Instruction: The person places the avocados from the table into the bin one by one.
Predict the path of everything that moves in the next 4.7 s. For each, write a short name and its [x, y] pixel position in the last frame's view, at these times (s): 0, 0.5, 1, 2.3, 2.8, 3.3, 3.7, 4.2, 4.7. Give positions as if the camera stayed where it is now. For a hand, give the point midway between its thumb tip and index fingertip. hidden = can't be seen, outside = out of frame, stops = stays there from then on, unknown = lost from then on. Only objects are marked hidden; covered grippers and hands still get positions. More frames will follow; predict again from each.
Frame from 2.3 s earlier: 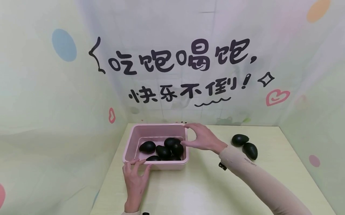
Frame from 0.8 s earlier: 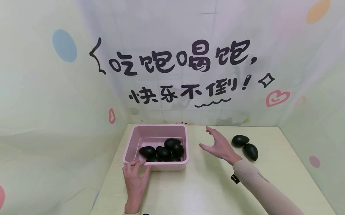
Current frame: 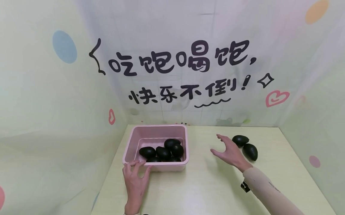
right hand: [209, 142] [216, 145] [219, 146] [232, 146] [237, 147] [242, 146] [244, 147] [245, 149] [245, 151]

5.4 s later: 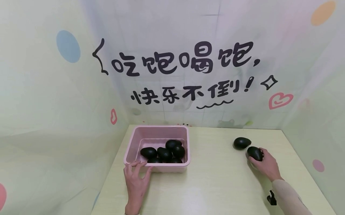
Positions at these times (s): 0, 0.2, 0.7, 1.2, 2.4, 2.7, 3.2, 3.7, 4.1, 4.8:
dark green avocado: [255, 153] [255, 153] [253, 149] [247, 146] [233, 144] [230, 145] [224, 145] [221, 146] [218, 146] [212, 146]
right hand: [249, 153] [249, 152] [247, 148] [240, 145] [227, 143] [224, 144] [218, 144] [214, 145] [212, 145] [206, 145]

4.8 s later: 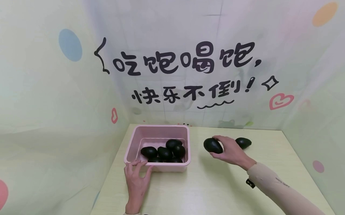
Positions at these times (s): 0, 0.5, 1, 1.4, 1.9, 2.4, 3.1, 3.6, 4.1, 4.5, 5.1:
dark green avocado: [213, 146] [206, 143] [197, 143] [192, 143] [184, 146] [177, 147] [164, 157] stops
right hand: [207, 145] [200, 142] [191, 142] [185, 144] [176, 145] [171, 147] [173, 143] [185, 139] [192, 137] [197, 137] [206, 134]

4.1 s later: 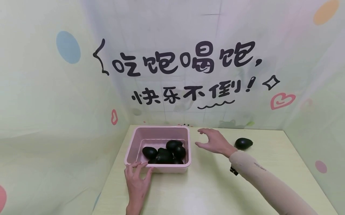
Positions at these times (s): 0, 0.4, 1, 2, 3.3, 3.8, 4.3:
right hand: [192, 137] [197, 138] [206, 135] [216, 134] [233, 139] [235, 140] [237, 140]

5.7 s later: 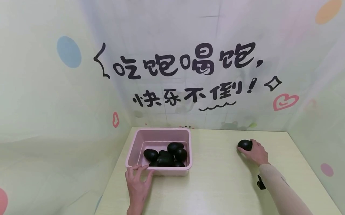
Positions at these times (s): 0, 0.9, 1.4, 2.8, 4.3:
dark green avocado: [245, 145] [245, 145] [244, 145] [230, 142] [221, 143]
right hand: [240, 144] [239, 144] [238, 144] [223, 141] [215, 144]

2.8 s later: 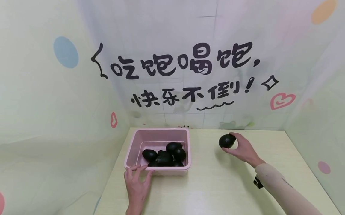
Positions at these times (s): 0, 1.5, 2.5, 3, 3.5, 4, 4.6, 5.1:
dark green avocado: [227, 141] [219, 143] [212, 145] [209, 145] [206, 148] [201, 145] [194, 143] [187, 142]
right hand: [221, 141] [213, 143] [207, 145] [203, 146] [200, 148] [195, 145] [188, 144] [181, 143]

